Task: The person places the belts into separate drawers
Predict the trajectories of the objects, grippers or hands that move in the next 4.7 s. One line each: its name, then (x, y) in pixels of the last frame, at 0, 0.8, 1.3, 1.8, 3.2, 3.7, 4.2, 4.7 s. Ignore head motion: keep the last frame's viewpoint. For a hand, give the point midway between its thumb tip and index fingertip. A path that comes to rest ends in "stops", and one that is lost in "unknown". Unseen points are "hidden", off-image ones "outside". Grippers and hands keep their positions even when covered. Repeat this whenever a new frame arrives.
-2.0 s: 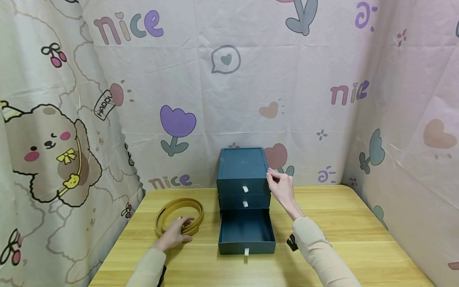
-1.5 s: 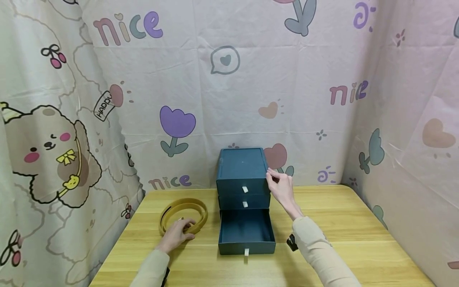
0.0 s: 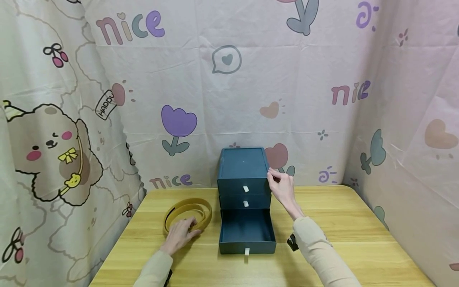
coiled yellow belt: (188, 217) (188, 220) (190, 218) (186, 217) (189, 213) (192, 213) (201, 218) (214, 219)
left hand: (192, 233) (183, 239) (187, 237) (190, 234) (193, 223) (195, 224) (205, 230) (220, 232)

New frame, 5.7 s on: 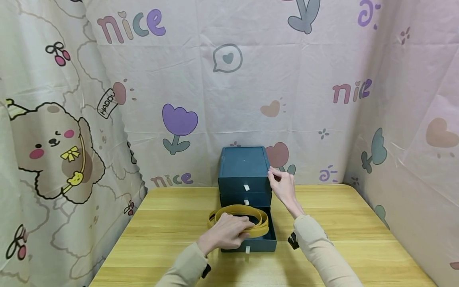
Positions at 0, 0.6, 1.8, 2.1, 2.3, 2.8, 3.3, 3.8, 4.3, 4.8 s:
coiled yellow belt: (239, 221) (245, 223) (249, 223) (252, 223) (250, 222) stops
left hand: (244, 237) (249, 238) (258, 236) (260, 236) (253, 234) (245, 233) (245, 234) (240, 233) (237, 237) (237, 240)

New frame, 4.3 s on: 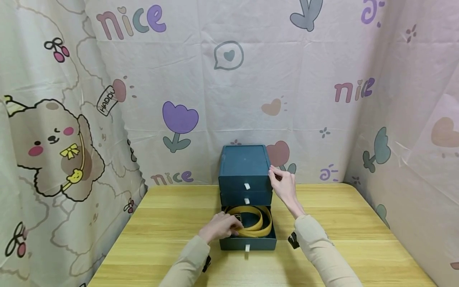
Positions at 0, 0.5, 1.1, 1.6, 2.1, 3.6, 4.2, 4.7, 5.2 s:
left hand: (237, 236) (237, 239) (238, 238) (238, 235) (238, 230) (237, 244) (243, 258) stops

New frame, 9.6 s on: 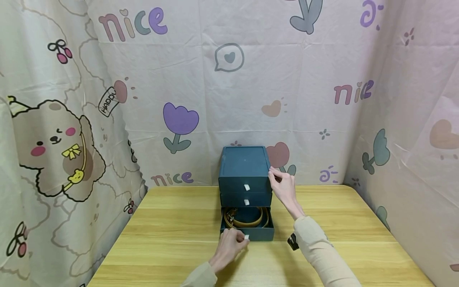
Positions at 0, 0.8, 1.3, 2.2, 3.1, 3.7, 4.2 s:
teal drawer with white pull tab: (247, 226) (247, 224) (247, 223) (246, 221) (246, 218) stops
left hand: (244, 244) (244, 240) (243, 238) (243, 234) (243, 228) (242, 225) (242, 223)

